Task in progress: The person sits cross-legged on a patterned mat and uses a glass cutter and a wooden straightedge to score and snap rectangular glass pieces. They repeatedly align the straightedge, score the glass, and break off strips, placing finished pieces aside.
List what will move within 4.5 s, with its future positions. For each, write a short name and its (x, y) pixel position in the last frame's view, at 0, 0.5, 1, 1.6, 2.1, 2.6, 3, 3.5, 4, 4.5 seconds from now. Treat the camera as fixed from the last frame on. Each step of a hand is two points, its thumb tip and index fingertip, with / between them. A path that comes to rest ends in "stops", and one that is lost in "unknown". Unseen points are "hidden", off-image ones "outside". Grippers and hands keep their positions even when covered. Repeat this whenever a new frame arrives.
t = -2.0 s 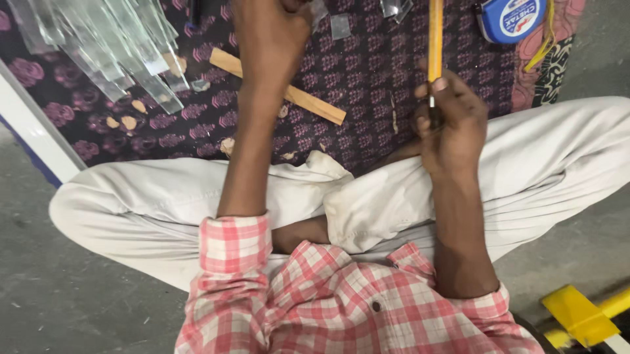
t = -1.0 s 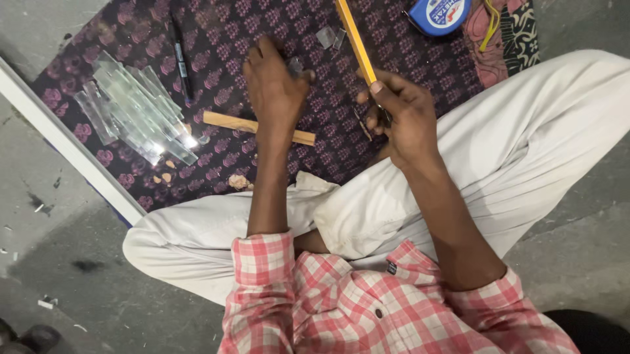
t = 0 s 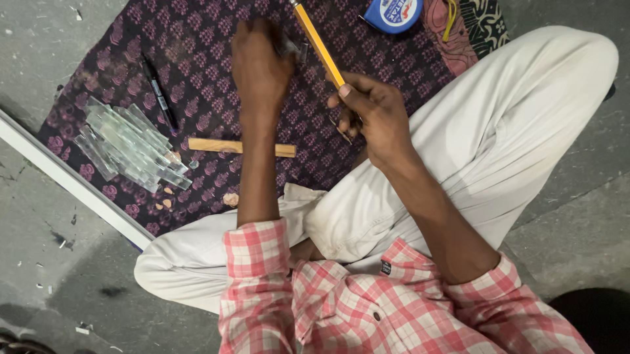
yellow glass cutter: (320, 49) (326, 48) (327, 48) (324, 45) (329, 45) (341, 47) (326, 62) (296, 101) (291, 96) (294, 83)
clear glass strip: hidden hidden hidden hidden hidden hidden hidden hidden (148, 177) (177, 121)
bunch of small glass squares: (288, 47) (284, 56) (275, 87) (300, 52) (305, 57) outside stops
left hand: (286, 54)/(273, 32) (289, 64)/(281, 44) (276, 92)/(267, 76) (306, 60)/(299, 46) (307, 57)/(294, 45) outside (161, 148)/(152, 141) (163, 173)/(151, 191) (163, 188)/(163, 195) (164, 151)/(177, 153)
right hand: (342, 87)/(330, 76) (344, 84)/(333, 75) (345, 82)/(334, 72) (343, 81)/(332, 72) (349, 81)/(336, 70) (357, 82)/(344, 71) (339, 92)/(332, 85) (317, 117)/(311, 108) (314, 111)/(307, 101) (316, 98)/(308, 91)

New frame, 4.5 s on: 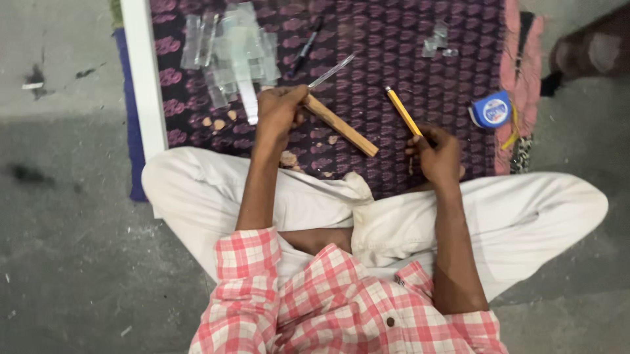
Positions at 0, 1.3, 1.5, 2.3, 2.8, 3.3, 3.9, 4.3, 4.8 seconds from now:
yellow glass cutter: (407, 116) (423, 122) (423, 122) (423, 122) (423, 122) (423, 122) (417, 131) (416, 150) (389, 141)
wooden straightedge: (340, 125) (357, 161) (417, 119) (380, 127) (352, 136) (358, 146) (362, 158) (362, 157) (362, 150)
clear glass strip: (331, 73) (344, 112) (341, 115) (357, 125) stops
left hand: (308, 84)/(308, 92) (305, 109)/(303, 108) (336, 125)/(320, 119) (342, 116)/(331, 94) (360, 154)/(326, 115) (361, 148)/(330, 128) (361, 153)/(339, 138) stops
right hand: (417, 136)/(412, 128) (380, 176)/(364, 173) (407, 156)/(400, 142) (377, 156)/(385, 143) (366, 158)/(368, 150) (364, 167)/(365, 146) (415, 140)/(425, 127) (409, 143)/(411, 136) (373, 134)/(368, 123)

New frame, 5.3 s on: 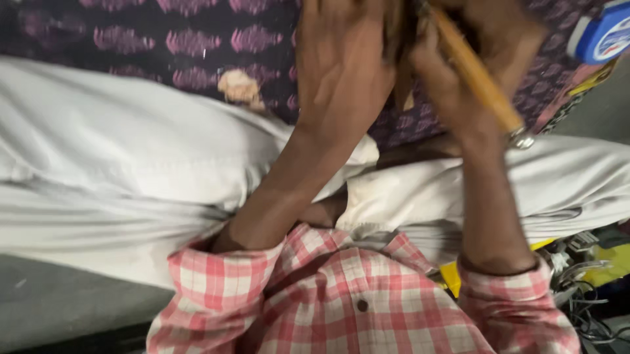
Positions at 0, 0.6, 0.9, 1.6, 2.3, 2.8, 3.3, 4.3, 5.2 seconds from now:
yellow glass cutter: (472, 71) (461, 81) (473, 108) (491, 132) (437, 87) (479, 122) (426, 115) (421, 101) (516, 75)
wooden straightedge: (402, 44) outside (392, 42) (402, 48) (380, 30) (392, 40) (411, 40) (415, 38) (414, 33)
left hand: (390, 36)/outside (380, 39)/outside (379, 46)/outside (398, 62)/outside (368, 44)/outside (399, 53)/outside (413, 31)/outside (408, 39)/outside (409, 35)/outside
right hand: (425, 31)/(427, 12) (422, 39)/outside (407, 74)/(420, 47) (451, 83)/(454, 57) (411, 47)/(408, 23) (439, 81)/(443, 52) (404, 93)/(418, 84) (402, 70)/(419, 60) (468, 25)/(488, 2)

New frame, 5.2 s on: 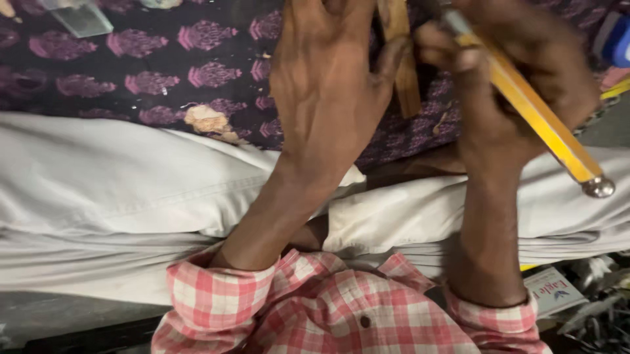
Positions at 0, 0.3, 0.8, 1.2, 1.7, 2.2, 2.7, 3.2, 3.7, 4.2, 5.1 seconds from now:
yellow glass cutter: (522, 98) (487, 72) (504, 87) (509, 89) (506, 75) (491, 122) (458, 132) (473, 125) (472, 116) (515, 124) (570, 56)
wooden straightedge: (399, 37) (400, 20) outside outside outside outside outside outside (454, 16) (442, 20) outside
left hand: (395, 38)/outside (399, 42)/outside (410, 39)/outside (404, 26)/outside (401, 18)/outside (420, 33)/outside (448, 59)/outside (461, 51)/outside (451, 42)/outside (439, 39)/outside (418, 19)/outside
right hand: (462, 30)/outside (433, 30)/outside (444, 24)/outside (455, 12)/outside outside (450, 41)/(463, 16) (436, 109)/(456, 90) (452, 86)/(479, 69) (443, 93)/(471, 65) (479, 66)/(513, 31) outside

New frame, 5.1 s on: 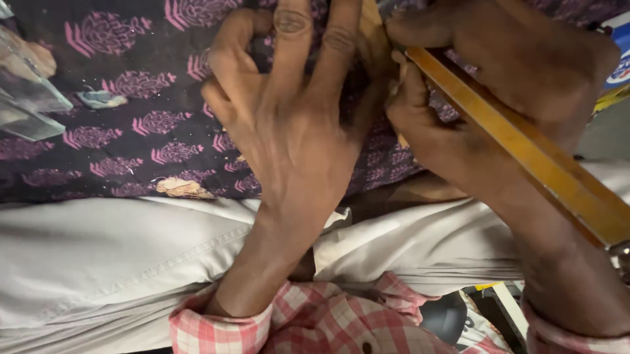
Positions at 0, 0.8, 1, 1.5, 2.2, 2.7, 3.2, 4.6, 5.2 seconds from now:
yellow glass cutter: (502, 133) (510, 135) (491, 177) (569, 202) (469, 161) (468, 158) (476, 149) outside (620, 144)
wooden straightedge: (376, 49) (375, 42) (387, 73) (390, 73) (400, 39) (403, 40) (420, 43) (420, 50) (425, 44)
left hand: (364, 84)/(344, 1) (359, 96)/(351, 11) (377, 92)/(358, 25) (425, 125)/(411, 15) (454, 95)/outside (444, 90)/outside (451, 88)/outside (458, 89)/outside (437, 91)/outside
right hand: (418, 63)/(422, 36) (431, 77)/(429, 50) (431, 133)/(442, 101) (508, 137)/(508, 121) (444, 136)/(477, 117) (443, 131)/(471, 108) (445, 131)/(480, 105) (527, 89)/(547, 40) (500, 92)/(524, 44)

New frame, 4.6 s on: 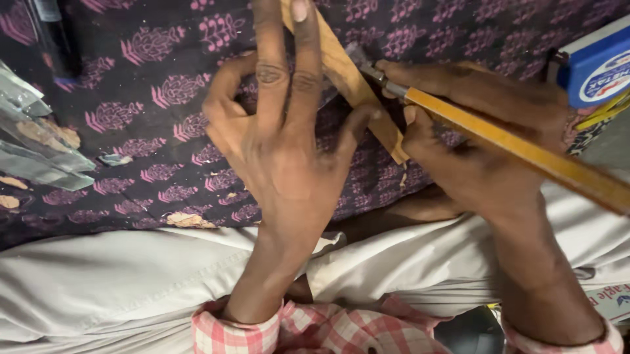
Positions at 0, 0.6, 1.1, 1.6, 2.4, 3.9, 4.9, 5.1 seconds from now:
yellow glass cutter: (492, 133) (479, 150) (467, 145) (487, 182) (512, 65) (389, 150) (381, 157) (371, 160)
wooden straightedge: (346, 79) (349, 74) (354, 76) (354, 86) (345, 233) (303, 285) stops
clear glass strip: (354, 56) (354, 56) (354, 56) (354, 56) (354, 56) (316, 136) stops
left hand: (373, 110)/(306, 25) (358, 112)/(306, 37) (358, 110)/(308, 40) (371, 109)/(308, 24) (334, 161)/(313, 145) (278, 207)/(262, 138) (279, 205)/(260, 138) (278, 205)/(256, 132)
right hand: (409, 107)/(402, 68) (384, 112)/(384, 73) (376, 106)/(369, 65) (408, 131)/(414, 111) (490, 117)/(471, 119) (407, 195)/(399, 163) (405, 201)/(396, 170) (398, 206)/(388, 174)

